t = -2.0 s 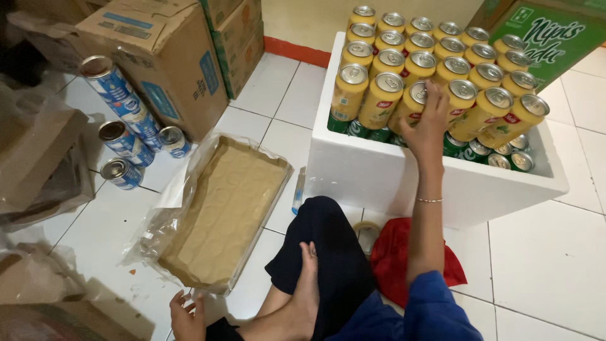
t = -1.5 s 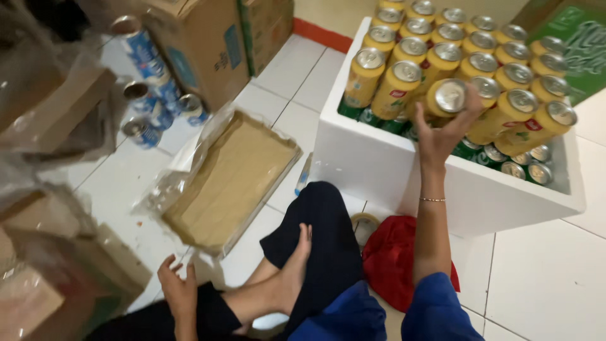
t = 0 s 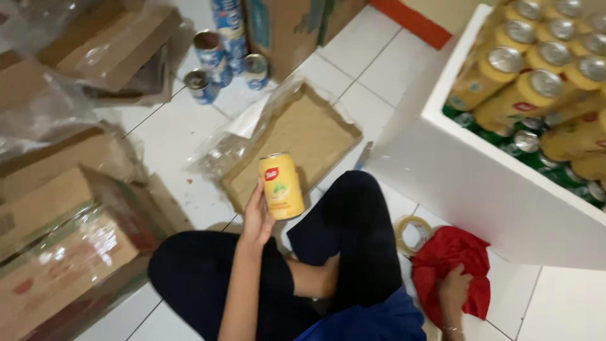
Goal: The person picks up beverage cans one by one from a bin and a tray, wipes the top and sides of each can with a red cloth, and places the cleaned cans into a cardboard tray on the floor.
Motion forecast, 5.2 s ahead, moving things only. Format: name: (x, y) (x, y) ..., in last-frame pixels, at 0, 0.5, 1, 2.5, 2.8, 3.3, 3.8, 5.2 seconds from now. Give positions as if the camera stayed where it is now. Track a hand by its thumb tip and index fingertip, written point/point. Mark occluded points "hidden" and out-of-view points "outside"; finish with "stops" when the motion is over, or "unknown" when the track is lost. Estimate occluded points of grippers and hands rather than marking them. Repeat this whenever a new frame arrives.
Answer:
yellow Yeo's drink can: (281, 187) (280, 197) (258, 195) (260, 197) (267, 201) (260, 199) (254, 196) (243, 199)
red cloth: (451, 273) (402, 240) (329, 217) (330, 223) (344, 223) (331, 227) (325, 227) (322, 230)
left hand: (262, 185)/(282, 177) (270, 189)/(279, 186) (240, 194)/(254, 187) (248, 189)/(259, 180) (262, 188)/(268, 183) (241, 187)/(256, 179) (240, 187)/(253, 180) (226, 192)/(247, 180)
right hand: (446, 279)/(462, 269) (397, 225)/(415, 227) (257, 217)/(236, 199) (261, 230)/(239, 204) (270, 183)/(274, 186) (272, 220)/(250, 184) (255, 232)/(233, 210) (253, 242)/(229, 214)

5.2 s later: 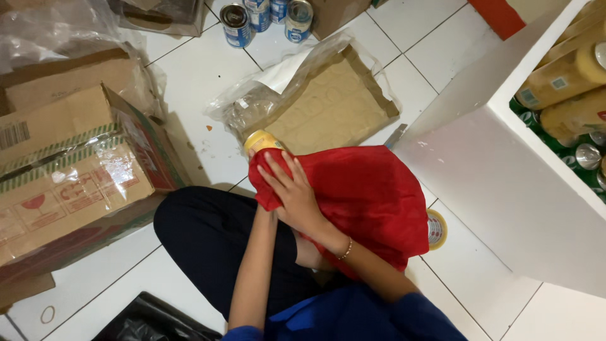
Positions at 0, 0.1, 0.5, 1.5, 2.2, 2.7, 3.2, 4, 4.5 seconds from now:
yellow Yeo's drink can: (268, 158) (270, 156) (270, 159) (270, 155) (268, 153) (270, 158) (256, 151) (262, 150) (266, 152)
right hand: (276, 204)/(256, 172) (281, 194)/(257, 160) (277, 160)/(277, 153) (280, 192)/(256, 161) (278, 198)/(270, 172) (287, 163)/(282, 151) (309, 206)/(305, 198) (295, 188)/(280, 165) (333, 173)/(323, 143)

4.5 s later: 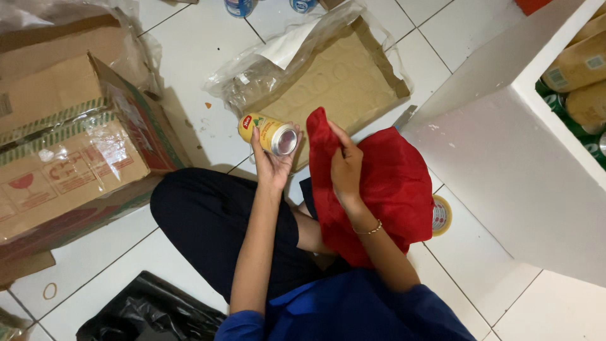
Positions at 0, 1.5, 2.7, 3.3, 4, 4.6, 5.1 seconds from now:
yellow Yeo's drink can: (268, 134) (276, 131) (289, 139) (280, 135) (286, 140) (293, 139) (286, 141)
left hand: (255, 129)/(277, 130) (289, 129)/(281, 117) (287, 131)/(298, 122) (275, 130)/(288, 124) (291, 136)/(288, 125) (320, 154)/(300, 128) (291, 137)/(283, 126)
right hand: (338, 157)/(329, 125) (307, 121)/(312, 121) (318, 130)/(318, 127) (299, 185)/(299, 160) (326, 143)/(326, 146) (327, 140)/(328, 145) (354, 144)/(345, 142)

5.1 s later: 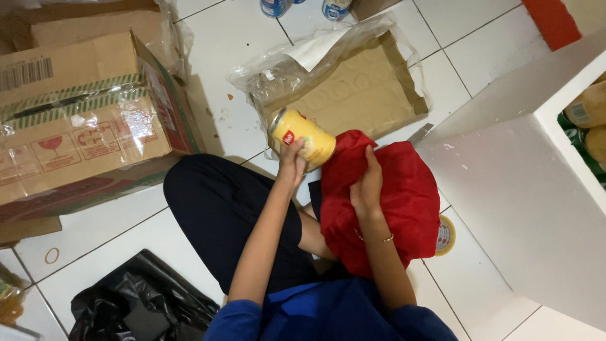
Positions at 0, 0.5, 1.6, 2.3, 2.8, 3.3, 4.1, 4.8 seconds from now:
yellow Yeo's drink can: (302, 138) (317, 149) (320, 149) (304, 154) (305, 149) (306, 159) (290, 145) (290, 145)
left hand: (307, 135)/(300, 124) (335, 168)/(322, 136) (330, 176)/(319, 139) (289, 134)/(313, 134) (273, 131)/(290, 125) (287, 135)/(313, 135) (263, 132)/(295, 125) (268, 129)/(294, 123)
right hand: (368, 150)/(358, 148) (324, 155)/(316, 128) (341, 164)/(332, 157) (313, 167)/(305, 140) (276, 204)/(280, 160) (315, 148)/(326, 118) (289, 175)/(305, 134) (290, 174)/(310, 133)

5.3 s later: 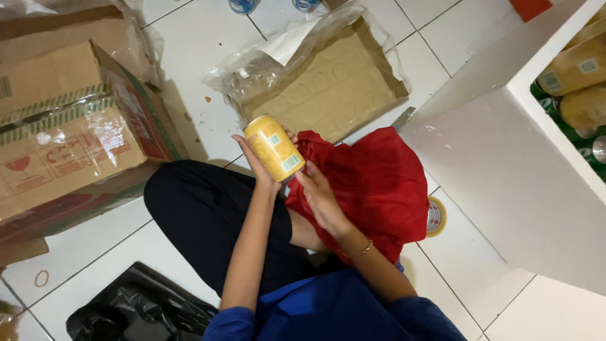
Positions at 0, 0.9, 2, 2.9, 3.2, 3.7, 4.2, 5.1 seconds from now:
yellow Yeo's drink can: (275, 149) (326, 176) (358, 30) stops
yellow Yeo's drink can: hidden hidden hidden hidden hidden outside outside (306, 173)
left hand: (232, 139)/(281, 125) (340, 184)/(340, 165) (336, 184)/(330, 167) (337, 189)/(328, 170) (333, 186)/(326, 166) (331, 185)/(331, 159) (323, 182)/(323, 168) (297, 189)/(289, 171)
right hand: (292, 170)/(304, 160) (323, 198)/(327, 153) (350, 39)/(372, 5) (342, 34)/outside (342, 44)/outside (540, 41)/(605, 13) (602, 103)/outside (310, 194)/(329, 141)

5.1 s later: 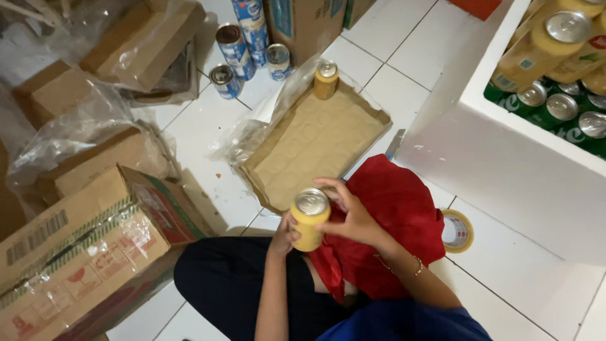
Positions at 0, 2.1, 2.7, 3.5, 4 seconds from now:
yellow Yeo's drink can: (309, 219) (285, 197) (280, 199) (285, 203) (285, 204)
red cloth: (379, 224) (364, 223) (361, 224) (382, 221) (379, 222)
left hand: (307, 234)/(298, 219) (297, 201)/(276, 185) (258, 194)/(285, 183) (258, 200)/(288, 185) (257, 200)/(292, 186)
right hand: (315, 239)/(320, 186) (279, 231)/(263, 215) (279, 227)/(284, 198) (395, 168)/(388, 165) (390, 173)/(382, 182)

